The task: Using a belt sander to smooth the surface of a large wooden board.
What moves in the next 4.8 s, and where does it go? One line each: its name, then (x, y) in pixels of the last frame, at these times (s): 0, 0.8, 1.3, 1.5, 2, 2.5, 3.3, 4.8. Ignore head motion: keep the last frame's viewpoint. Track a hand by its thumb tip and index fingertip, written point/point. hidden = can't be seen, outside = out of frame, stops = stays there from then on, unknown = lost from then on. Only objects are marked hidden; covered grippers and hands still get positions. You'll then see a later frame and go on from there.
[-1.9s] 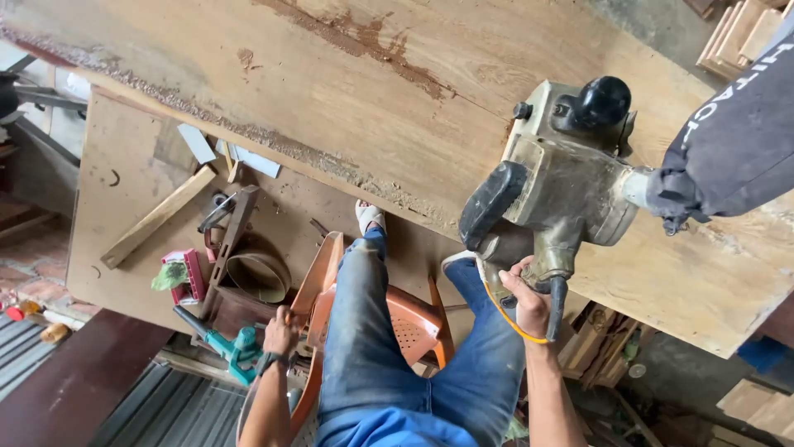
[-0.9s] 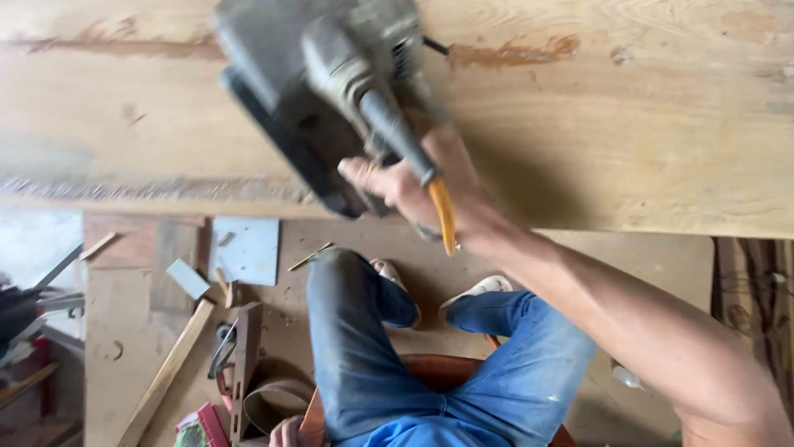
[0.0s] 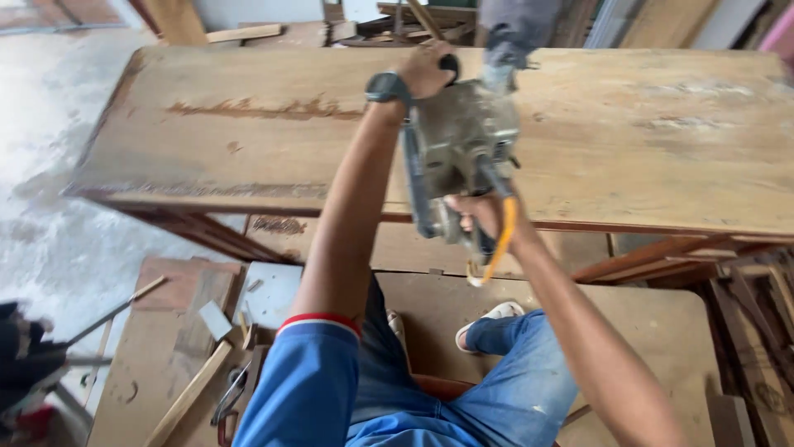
grey belt sander with dust bag: (463, 139) (342, 138) (304, 126) (281, 133) (260, 136) (291, 140) (471, 129) (501, 131)
left hand: (451, 70)/(452, 53) (340, 67)/(339, 55) (280, 61)/(273, 44) (243, 70)/(256, 69) (221, 98)/(228, 89) (262, 93)/(270, 101) (457, 72)/(453, 85) (498, 61)/(503, 52)
right hand: (448, 199)/(453, 194) (324, 187)/(342, 181) (296, 181)/(312, 188) (291, 181)/(307, 184) (277, 175)/(288, 176) (308, 193)/(318, 189) (491, 197)/(502, 191) (497, 183)/(508, 182)

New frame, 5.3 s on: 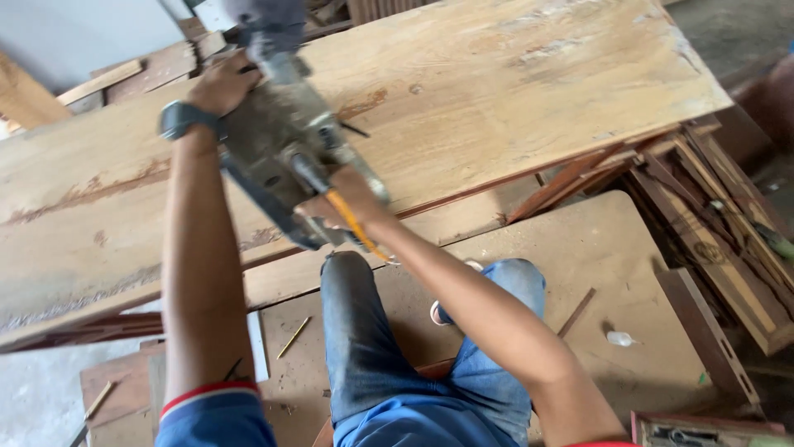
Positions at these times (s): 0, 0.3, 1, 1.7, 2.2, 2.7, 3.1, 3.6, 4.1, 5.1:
grey belt sander with dust bag: (283, 147) (233, 158) (312, 135) (411, 115) (264, 159) (163, 204) (187, 195) (335, 131) (440, 99) (236, 160)
left hand: (258, 71)/(263, 62) (196, 93)/(205, 80) (263, 90)/(257, 106) (340, 86)/(325, 99) (191, 145)/(179, 167) (92, 199)/(90, 222) (115, 208)/(116, 213) (260, 103)/(241, 131) (347, 68)/(343, 92) (149, 145)/(131, 179)
right hand: (301, 211)/(318, 198) (260, 226)/(277, 220) (383, 177)/(374, 165) (490, 147)/(503, 139) (340, 175)/(358, 167) (247, 205)/(248, 205) (271, 191)/(278, 192) (424, 130)/(412, 127) (509, 114)/(493, 101) (310, 147)/(297, 146)

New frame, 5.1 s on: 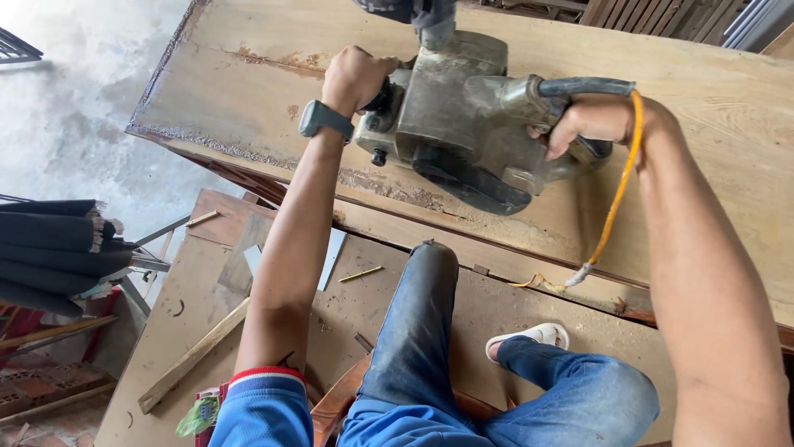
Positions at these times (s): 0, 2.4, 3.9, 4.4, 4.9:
grey belt sander with dust bag: (465, 118) (597, 142) (452, 128) (645, 158) (735, 187)
left hand: (398, 58)/(369, 82) (509, 69)/(498, 90) (375, 81)/(383, 73) (559, 65)/(545, 103) (659, 84)/(627, 100)
right hand: (550, 152)/(530, 139) (690, 206)/(679, 179) (555, 173)/(556, 180) (716, 226)/(702, 197) unknown

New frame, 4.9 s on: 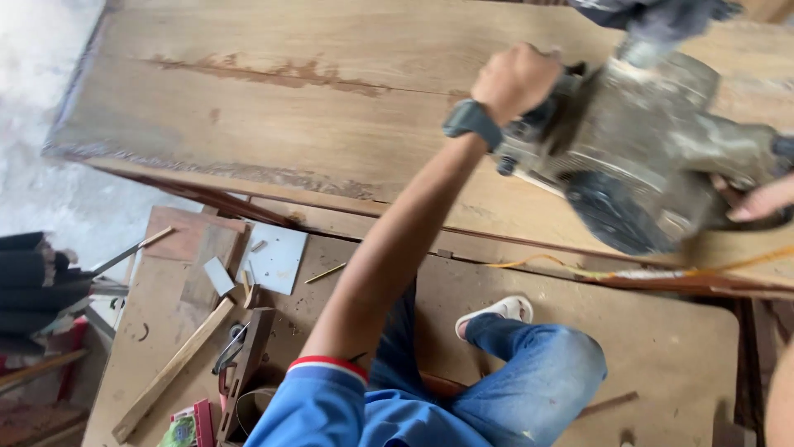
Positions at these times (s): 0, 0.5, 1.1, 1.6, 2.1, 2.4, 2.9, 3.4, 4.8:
grey belt sander with dust bag: (639, 143) (495, 117) (350, 113) (419, 110) (544, 153) (562, 137) (538, 88) (572, 107) (618, 139)
left hand: (555, 50)/(537, 70) (419, 43)/(402, 68) (283, 32)/(279, 61) (393, 37)/(389, 25) (551, 68)/(512, 64) (568, 46)/(544, 45) outside/(508, 9) (571, 15)/(555, 26) (646, 45)/(610, 53)

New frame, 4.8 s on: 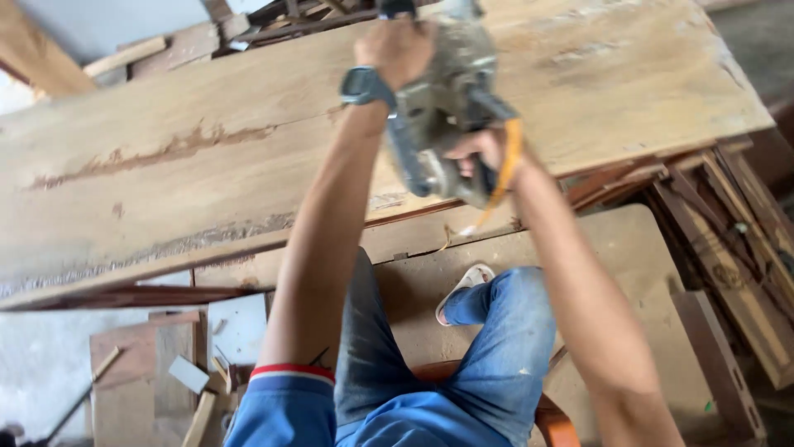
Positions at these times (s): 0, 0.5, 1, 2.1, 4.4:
grey belt sander with dust bag: (444, 93) (477, 100) (375, 84) (353, 112) (336, 91)
left hand: (427, 18)/(413, 33) (452, 38)/(441, 24) (324, 32)/(326, 28) (332, 39)/(317, 70) (328, 15)/(327, 13)
right hand: (448, 153)/(465, 159) (524, 153)/(502, 131) (382, 122)/(396, 112) (343, 170)/(363, 145) (346, 145)/(356, 131)

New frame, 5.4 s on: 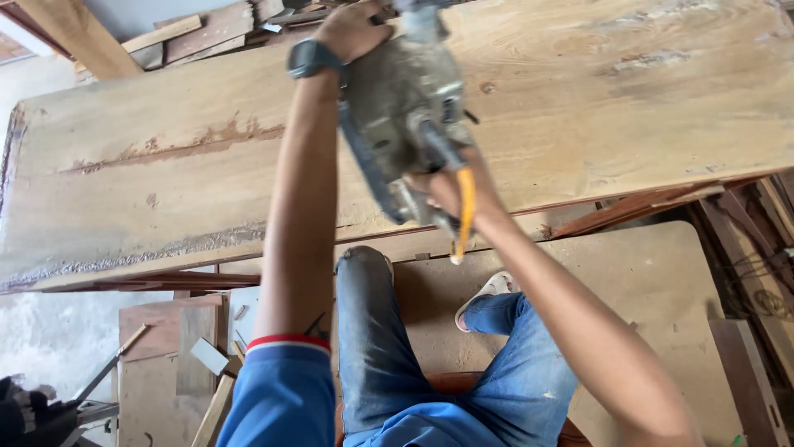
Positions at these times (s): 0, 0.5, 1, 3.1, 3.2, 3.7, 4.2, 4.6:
grey belt sander with dust bag: (403, 112) (496, 95) (447, 103) (465, 86) (441, 90) (387, 93) (340, 97) (252, 123)
right hand: (406, 177)/(417, 165) (495, 161)/(506, 153) (445, 164)/(454, 150) (557, 103)/(542, 88) (526, 104)/(510, 87) (470, 94)/(452, 81) (429, 99)/(409, 88) (322, 119)/(319, 112)

